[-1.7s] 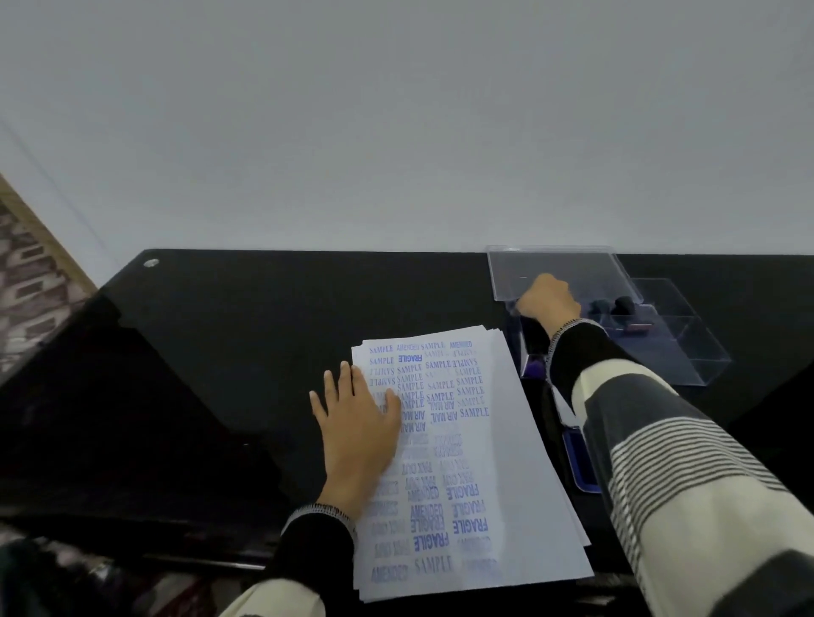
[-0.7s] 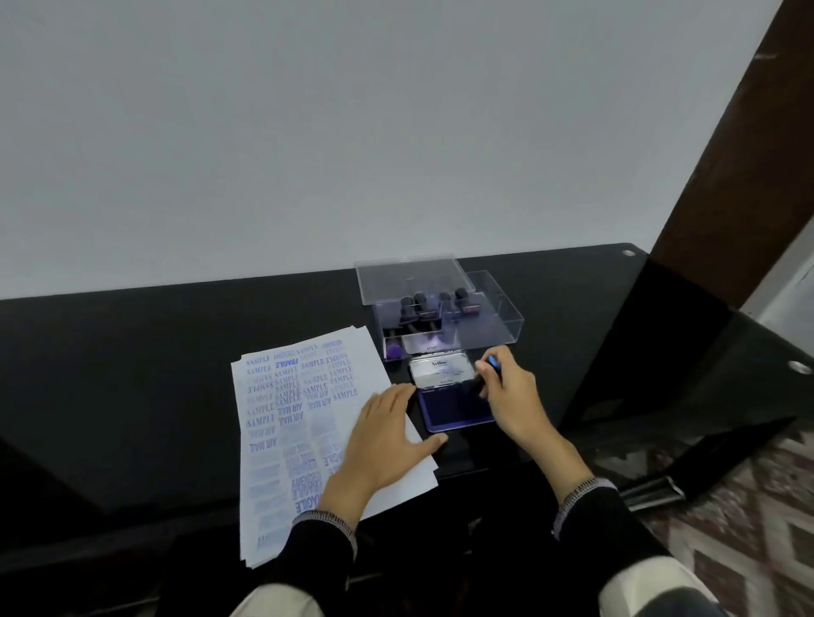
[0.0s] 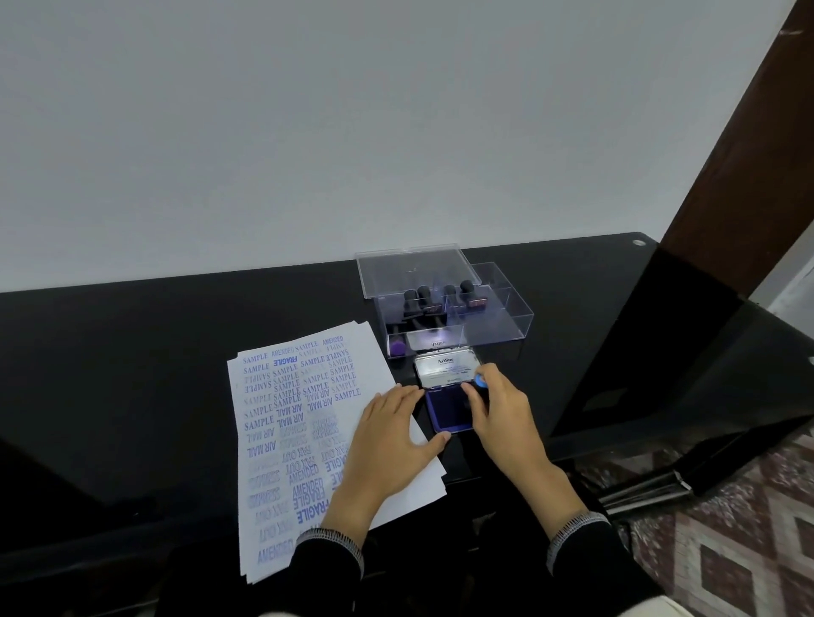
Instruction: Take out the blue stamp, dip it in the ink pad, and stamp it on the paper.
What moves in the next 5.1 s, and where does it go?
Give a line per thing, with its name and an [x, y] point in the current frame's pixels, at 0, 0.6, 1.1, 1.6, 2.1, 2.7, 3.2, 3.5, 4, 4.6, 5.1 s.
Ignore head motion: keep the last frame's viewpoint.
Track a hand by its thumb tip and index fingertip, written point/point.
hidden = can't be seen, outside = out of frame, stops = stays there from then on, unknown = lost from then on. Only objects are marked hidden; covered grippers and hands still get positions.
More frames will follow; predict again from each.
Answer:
black rubber stamp with blue top: [480, 385] [482, 395] [480, 395] [483, 394] [483, 394] [480, 395] [483, 397] [484, 394] [367, 379] [351, 386] [351, 386]
left hand: [447, 425]/[423, 379] [447, 424]/[424, 378] [448, 423]/[423, 375] [447, 424]/[424, 376] [447, 423]/[423, 375] [337, 377]/[346, 364] [300, 422]/[284, 389] [303, 427]/[287, 392] stops
right hand: [467, 384]/[473, 383] [469, 400]/[475, 395] [470, 400]/[474, 399] [471, 397]/[478, 396] [471, 397]/[479, 394] [471, 399]/[477, 399] [471, 399]/[479, 397] [471, 400]/[478, 397] [360, 380]/[358, 367] [353, 387]/[349, 375] [351, 385]/[348, 371]

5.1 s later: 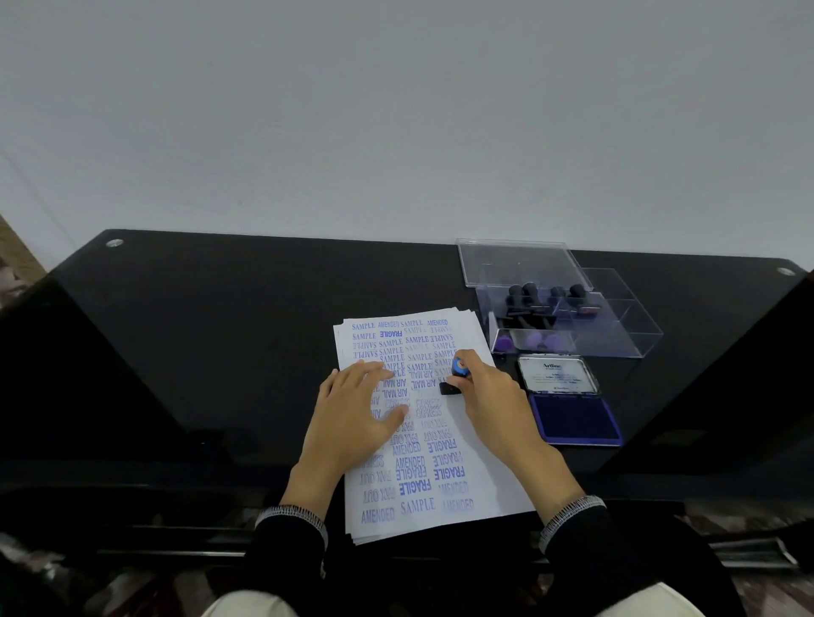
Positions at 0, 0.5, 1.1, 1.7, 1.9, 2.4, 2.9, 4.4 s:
black rubber stamp with blue top: [458, 374] [457, 374] [456, 374] [524, 362] [526, 368] [598, 380] [643, 397] [590, 386]
left hand: [405, 403]/[392, 369] [405, 402]/[392, 368] [404, 400]/[392, 366] [403, 400]/[392, 368] [405, 400]/[392, 368] [403, 400]/[398, 374] [553, 429]/[535, 383] [433, 361]/[442, 360]
right hand: [459, 372]/[456, 358] [459, 372]/[457, 357] [458, 373]/[456, 357] [524, 356]/[520, 352] [528, 362]/[522, 360] [607, 374]/[602, 367] [664, 386]/[649, 389] [581, 384]/[590, 396]

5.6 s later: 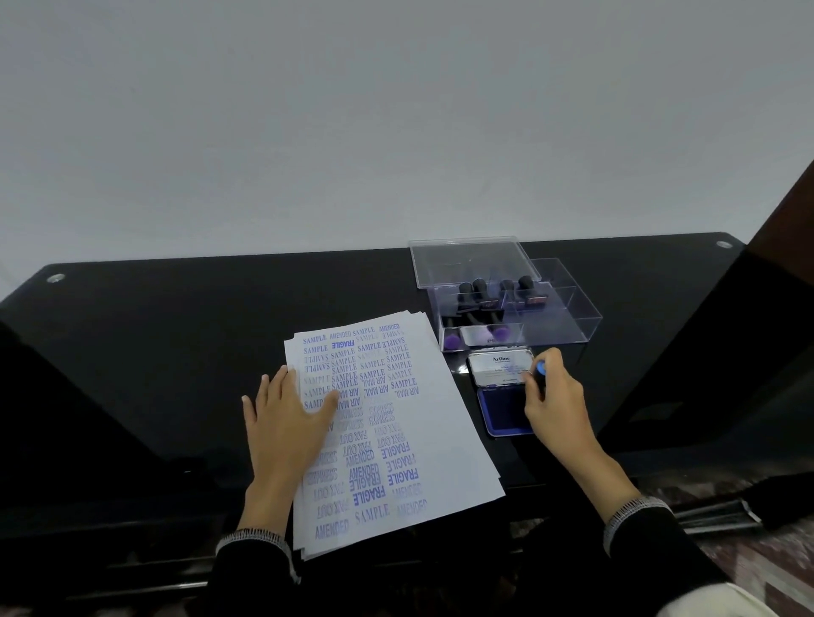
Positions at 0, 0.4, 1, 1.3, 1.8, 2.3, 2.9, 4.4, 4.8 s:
black rubber stamp with blue top: [539, 373] [534, 374] [535, 375] [519, 375] [417, 384] [412, 387] [410, 387] [456, 364] [455, 366]
right hand: [527, 374]/[534, 374] [526, 377]/[531, 380] [526, 376]/[530, 378] [510, 380]/[508, 377] [418, 388]/[412, 363] [420, 392]/[408, 367] [418, 396]/[407, 366] [457, 363]/[456, 345] [455, 366]/[456, 346]

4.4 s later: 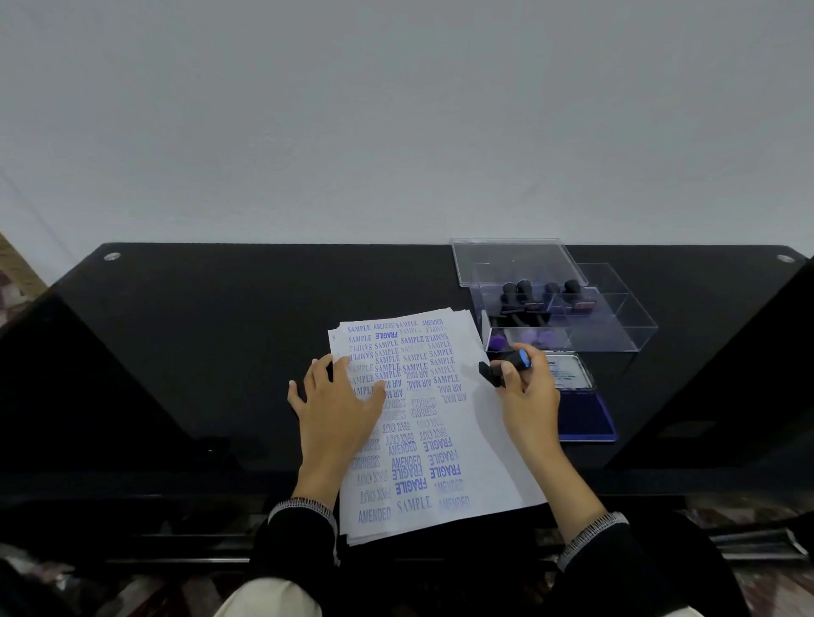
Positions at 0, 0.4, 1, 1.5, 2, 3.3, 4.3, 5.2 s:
black rubber stamp with blue top: [505, 365] [503, 367] [601, 385] [578, 399] [567, 399] [571, 403] [462, 385] [456, 392]
left hand: [378, 377]/[345, 354] [379, 378]/[347, 354] [393, 383]/[393, 376] [537, 429]/[523, 388] [530, 422]/[524, 391] [372, 384]/[352, 359] [380, 382]/[356, 360] [378, 382]/[354, 360]
right hand: [506, 364]/[506, 346] [504, 367]/[505, 347] [608, 372]/[603, 369] [572, 397]/[568, 391] [557, 401]/[561, 401] [559, 404]/[561, 405] [456, 381]/[461, 385] [446, 389]/[454, 388]

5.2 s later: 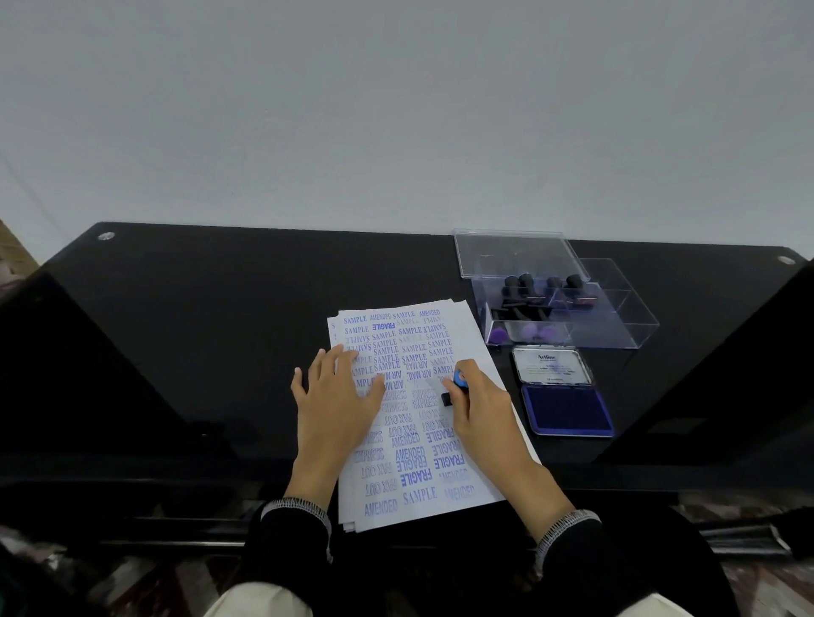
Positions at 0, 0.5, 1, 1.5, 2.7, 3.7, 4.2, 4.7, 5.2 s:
black rubber stamp with blue top: [457, 384] [457, 382] [455, 376] [457, 383] [457, 381] [516, 372] [543, 372] [513, 302] [505, 265]
right hand: [447, 381]/[455, 380] [448, 378]/[454, 380] [446, 374]/[452, 376] [448, 382]/[453, 380] [447, 379]/[455, 381] [517, 358]/[516, 362] [554, 359]/[546, 360] [508, 300]/[510, 286] [504, 251]/[516, 251]

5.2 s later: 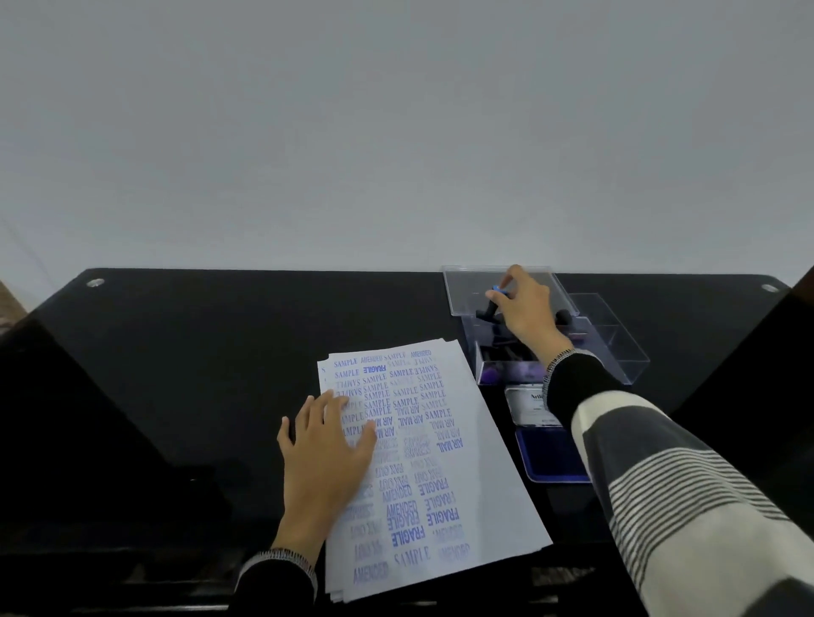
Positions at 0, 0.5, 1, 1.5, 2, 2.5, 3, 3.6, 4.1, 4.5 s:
black rubber stamp with blue top: [493, 304] [481, 322] [480, 332] stops
second black rubber stamp with blue top: hidden hidden hidden [517, 288] [599, 412] [571, 415] [566, 415] [563, 418] [567, 417] [563, 411]
left hand: [370, 419]/[346, 394] [370, 416]/[346, 391] [370, 417]/[346, 393] [372, 424]/[367, 419] [551, 480]/[525, 422] [555, 475]/[521, 416] [553, 472]/[521, 412] [548, 467]/[520, 412] [386, 405]/[387, 392] [391, 424]/[386, 405]
right hand: [491, 290]/[503, 290] [472, 323]/[486, 312] [502, 317]/[521, 307] [512, 288]/[513, 295] [599, 407]/[601, 402] [564, 419]/[573, 418] [566, 427]/[571, 420] [564, 433]/[568, 425] [563, 435]/[568, 424] [563, 436]/[565, 419]

